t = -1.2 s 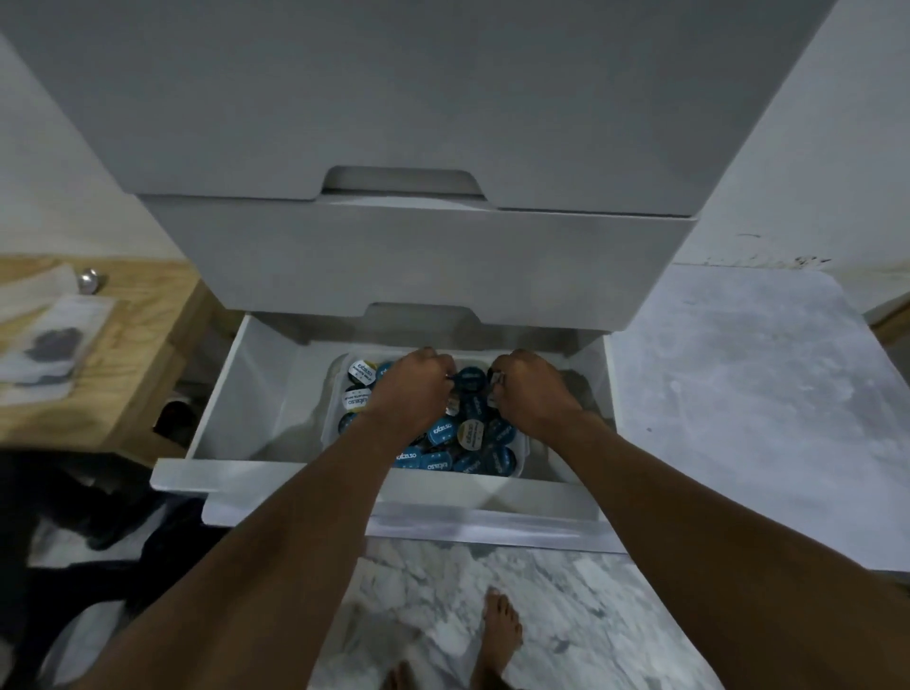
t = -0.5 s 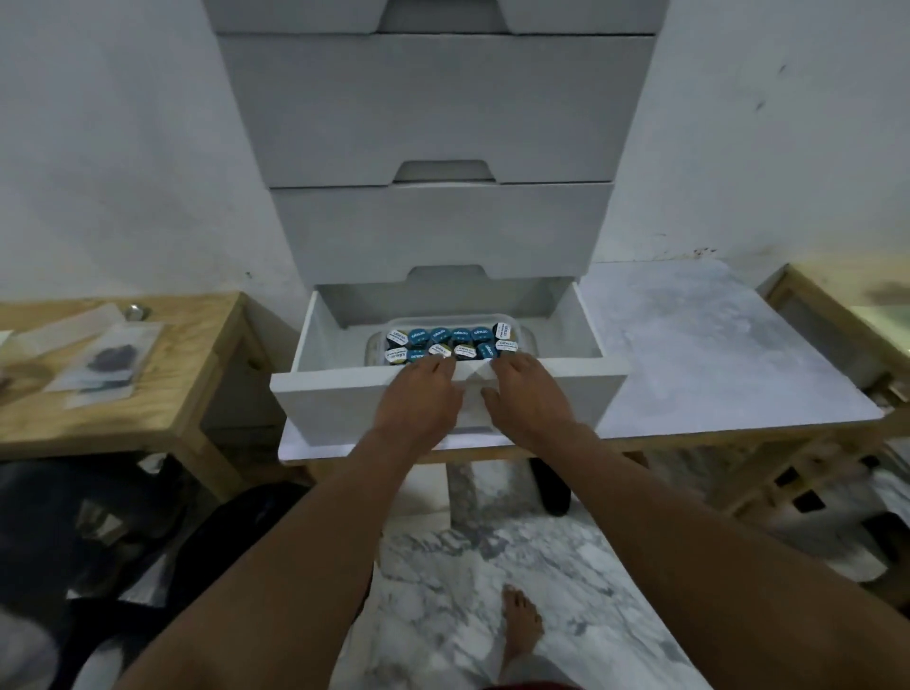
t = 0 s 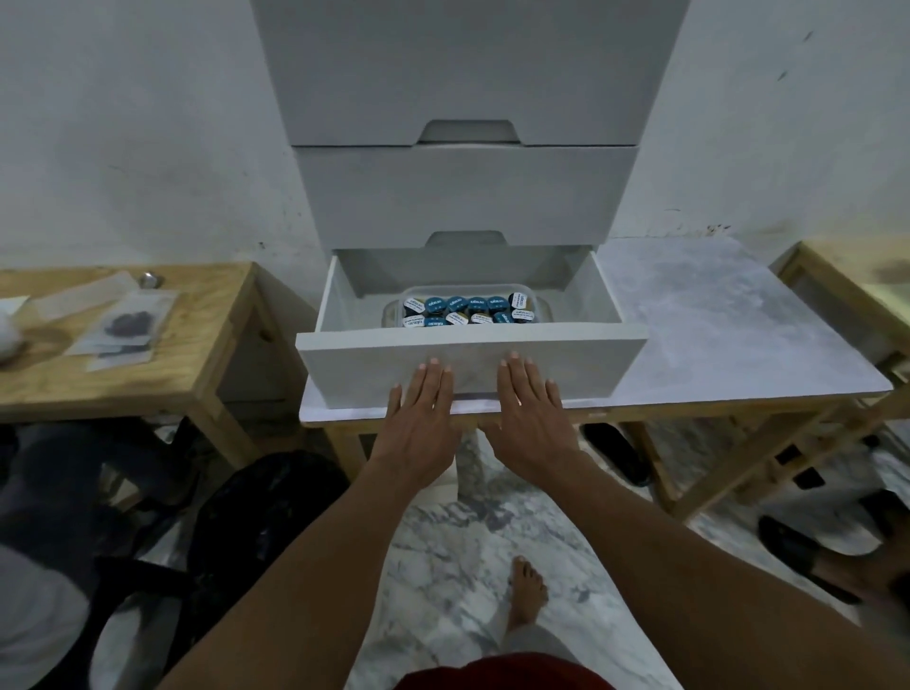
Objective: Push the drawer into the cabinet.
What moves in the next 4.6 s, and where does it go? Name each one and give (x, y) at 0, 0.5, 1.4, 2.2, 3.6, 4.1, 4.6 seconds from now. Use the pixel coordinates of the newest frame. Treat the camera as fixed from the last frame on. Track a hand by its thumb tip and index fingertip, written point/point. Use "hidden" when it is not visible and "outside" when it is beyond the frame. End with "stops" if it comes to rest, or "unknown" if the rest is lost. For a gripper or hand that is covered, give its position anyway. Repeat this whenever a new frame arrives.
white plastic drawer: (471, 356) (465, 343) (463, 290) (462, 290) (460, 292) (461, 291) (462, 283)
left hand: (462, 418)/(445, 365) (459, 390)/(427, 338) (457, 321)/(430, 279) (441, 310)/(409, 264) (429, 316)/(397, 268) (436, 323)/(407, 277) (438, 308)/(411, 266)
right hand: (482, 415)/(505, 361) (467, 387)/(498, 335) (466, 316)/(493, 270) (483, 299)/(510, 253) (484, 309)/(511, 255) (482, 324)/(512, 269) (479, 308)/(509, 256)

